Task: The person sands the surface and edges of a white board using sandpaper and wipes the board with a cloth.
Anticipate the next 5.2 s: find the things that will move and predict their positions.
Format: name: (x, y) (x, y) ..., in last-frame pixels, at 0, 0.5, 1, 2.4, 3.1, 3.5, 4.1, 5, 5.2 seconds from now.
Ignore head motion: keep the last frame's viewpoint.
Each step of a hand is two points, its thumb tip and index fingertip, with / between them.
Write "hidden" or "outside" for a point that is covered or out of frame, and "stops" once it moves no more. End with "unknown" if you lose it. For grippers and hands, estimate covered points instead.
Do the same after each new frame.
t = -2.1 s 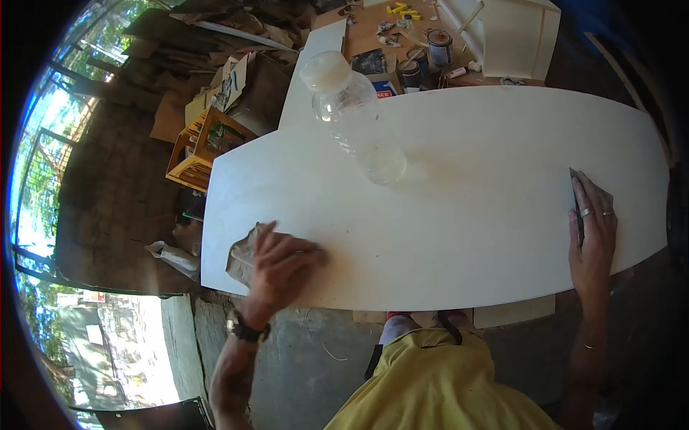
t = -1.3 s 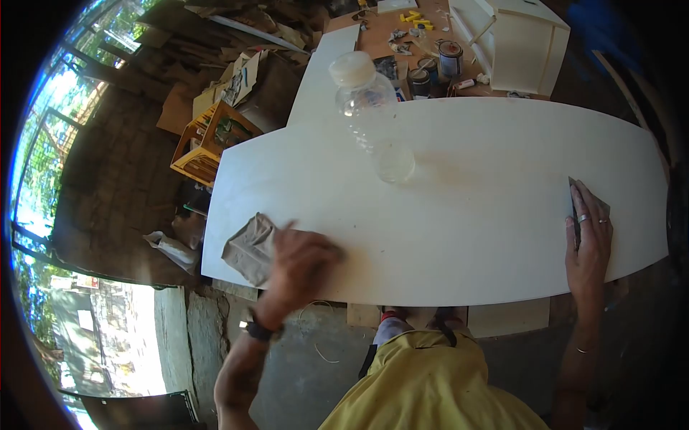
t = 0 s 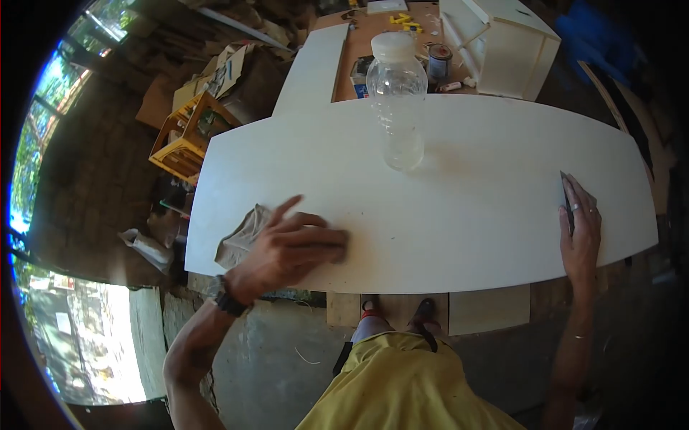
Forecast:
grey cloth rag: (240, 240) (240, 240) (240, 240) (240, 240) (240, 240) (240, 240) (255, 235) (399, 279) (373, 250)
dark square of sandpaper: (576, 201) (565, 205) stops
left hand: (324, 258)/(337, 252) (297, 247)/(315, 246) (309, 249)/(326, 254) (137, 55)/(157, 34) (156, 47)/(180, 24) (170, 39)/(198, 20) (164, 110)/(195, 90) (213, 238)/(205, 211) (210, 236)/(204, 210)
right hand: (566, 208)/(569, 180) (557, 205)/(564, 179) (559, 207)/(569, 182) (140, 218)/(109, 197) (165, 201)/(138, 198) (197, 185)/(178, 175) (309, 234)/(320, 214) (368, 270)/(347, 260) (395, 261)/(367, 251)

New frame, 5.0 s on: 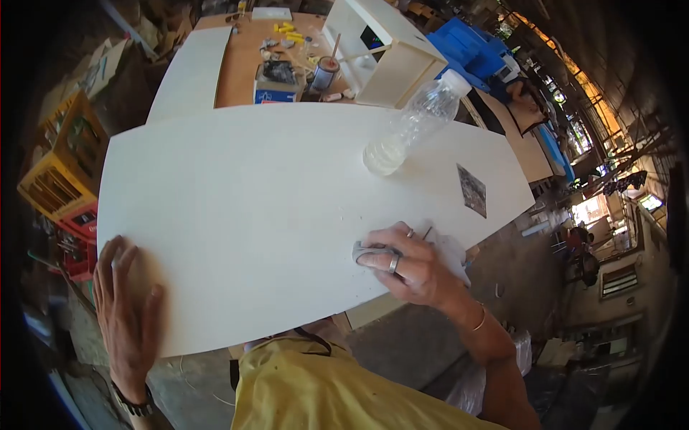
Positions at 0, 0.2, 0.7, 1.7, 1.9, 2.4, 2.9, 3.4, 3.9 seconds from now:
grey cloth rag: (444, 252) (413, 238) (415, 253) (428, 249) (440, 254) (388, 235) (369, 262) (378, 260) (378, 248)
left hand: (151, 290)/(128, 249) (145, 288)/(125, 248) (143, 285)/(117, 244) (122, 265)/(88, 262) (120, 268)/(85, 265) (120, 264)/(92, 266) stops
right hand: (378, 265)/(363, 261) (396, 250)/(378, 247) (382, 258)/(380, 253) (369, 251)/(363, 256) (364, 255)/(360, 256) (364, 247)/(358, 255) (381, 262)/(374, 268) (372, 267)/(364, 273) (379, 270)/(370, 277)

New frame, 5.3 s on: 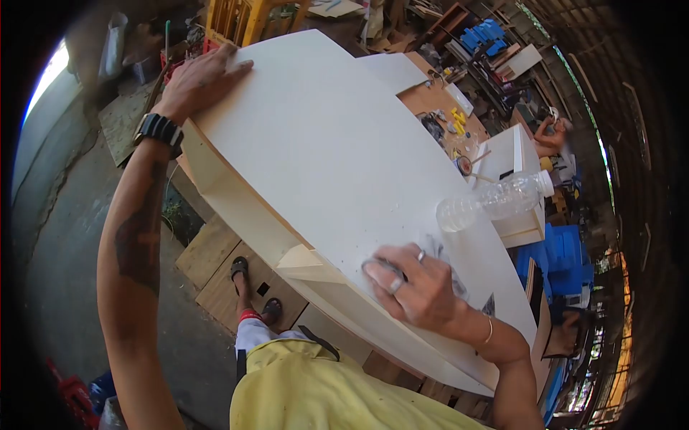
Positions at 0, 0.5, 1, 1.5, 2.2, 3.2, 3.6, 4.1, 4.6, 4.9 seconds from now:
grey cloth rag: (436, 263) (435, 265) (433, 265) (438, 283) (423, 275) (456, 296) (448, 292) (453, 288) (459, 290) (449, 288)
right hand: (379, 275)/(375, 265) (380, 271)/(375, 262) (375, 269)/(374, 260) (393, 300)/(375, 267) (377, 299)/(369, 265) (358, 304)/(394, 257) (332, 299)/(370, 244) (358, 296)/(386, 249) (366, 305)/(385, 259) (370, 271)/(374, 256)

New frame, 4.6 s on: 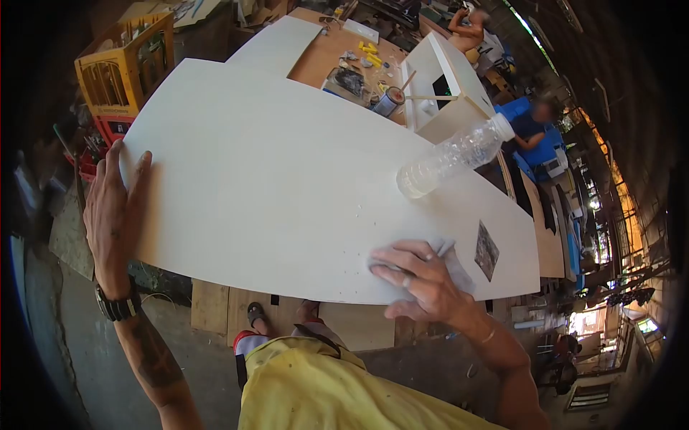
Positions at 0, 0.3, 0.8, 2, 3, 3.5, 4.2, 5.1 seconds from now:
grey cloth rag: (450, 267) (440, 269) (437, 270) (438, 269) (441, 274) (446, 277) (443, 260) (436, 267)
right hand: (375, 317)/(371, 268) (364, 286)/(360, 275) (373, 291)/(368, 282) (370, 290)/(367, 279) (360, 322)/(366, 283) (365, 320)/(368, 266) (367, 303)/(362, 264) (372, 286)/(362, 275)

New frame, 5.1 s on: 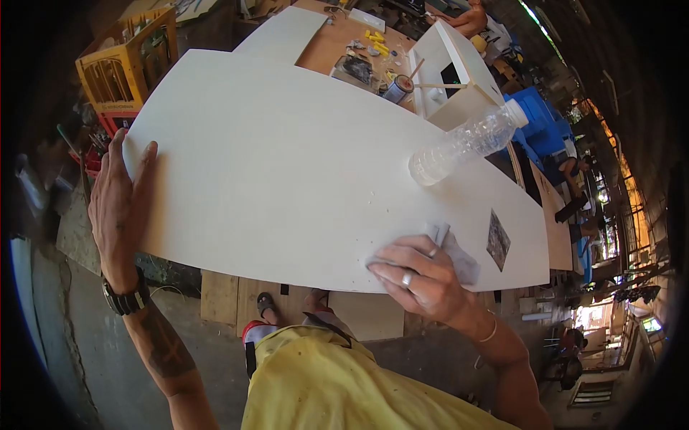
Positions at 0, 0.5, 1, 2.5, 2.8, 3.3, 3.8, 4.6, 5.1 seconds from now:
grey cloth rag: (450, 256) (449, 257) (444, 253) hidden (321, 162) (375, 135) (471, 262) (447, 259) (545, 224)
left hand: (148, 149)/(120, 134) (147, 148)/(118, 131) (147, 148)/(119, 130) (149, 152)/(116, 127) (148, 153)/(116, 131) (149, 148)/(115, 127) (150, 146)/(121, 123) (138, 149)/(120, 125) (434, 184)/(378, 67)
right hand: (385, 275)/(376, 264) (383, 277)/(372, 266) (374, 270)/(363, 261) (291, 166)/(304, 112) (210, 176)/(221, 123) (292, 95)/(319, 78) (409, 300)/(398, 252) (368, 312)/(349, 273) (565, 205)/(564, 194)

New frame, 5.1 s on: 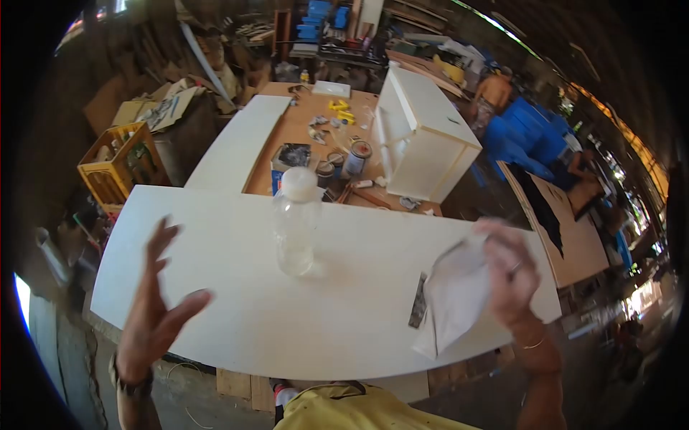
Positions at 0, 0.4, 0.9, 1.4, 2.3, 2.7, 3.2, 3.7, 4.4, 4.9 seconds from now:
grey cloth rag: (456, 292) (458, 255) (325, 223) hidden hidden hidden hidden hidden (479, 199) (459, 280)
clear plastic bottle with white cap: (297, 223) (278, 214) (131, 365) (125, 383) (125, 366) (129, 373) (128, 401) (117, 402) (308, 359) (401, 251)
left hand: (209, 297)/(163, 217) (310, 238)/(282, 203) (163, 362)/(119, 333) (145, 378)/(113, 358) (151, 369)/(124, 353) (156, 378)/(127, 360) (158, 399)/(117, 379) (134, 401)/(108, 376) (345, 376)/(291, 343) (391, 278)/(381, 240)
right hand: (495, 252)/(480, 241) (420, 241)/(407, 225) (248, 223)/(239, 199) (256, 218)/(246, 199) (253, 212)/(242, 196) (248, 207)/(241, 197) (238, 201)/(230, 193) (201, 192)/(195, 187) (465, 184)/(442, 174) (445, 238)/(417, 229)

